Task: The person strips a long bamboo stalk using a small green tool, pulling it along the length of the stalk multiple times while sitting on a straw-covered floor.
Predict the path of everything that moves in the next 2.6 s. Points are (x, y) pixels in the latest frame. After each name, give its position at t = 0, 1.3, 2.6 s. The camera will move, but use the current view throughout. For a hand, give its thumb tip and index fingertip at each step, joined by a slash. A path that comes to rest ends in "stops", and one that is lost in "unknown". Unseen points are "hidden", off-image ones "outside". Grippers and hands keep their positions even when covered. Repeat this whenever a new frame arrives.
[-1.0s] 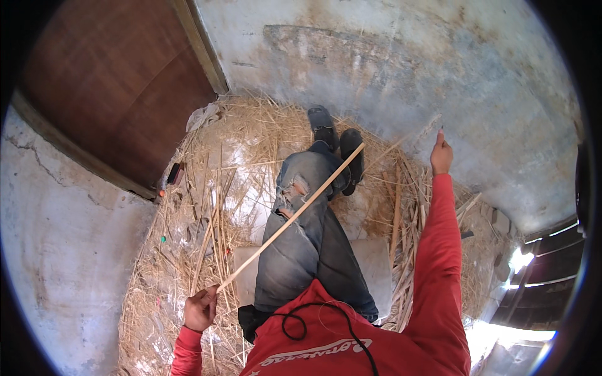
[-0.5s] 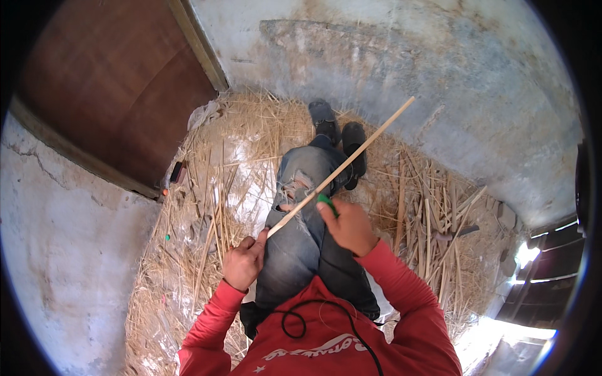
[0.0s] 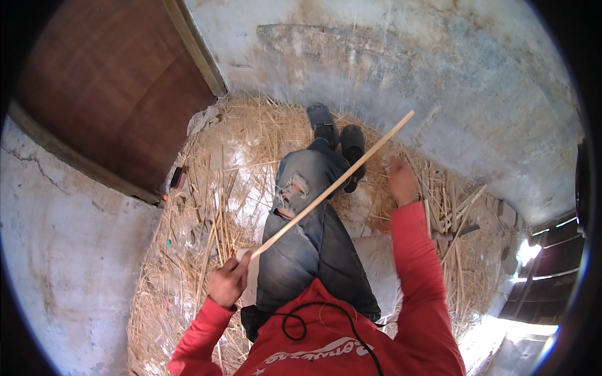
long bamboo stalk: (329, 190) (316, 188) (300, 205)
small green-handled knife: (395, 162) (320, 196) (417, 141)
left hand: (243, 267)/(249, 251) (255, 264)/(252, 253) (220, 273)/(220, 267)
right hand: (390, 156)/(390, 169) (323, 198)/(335, 205) (414, 138)/(415, 144)

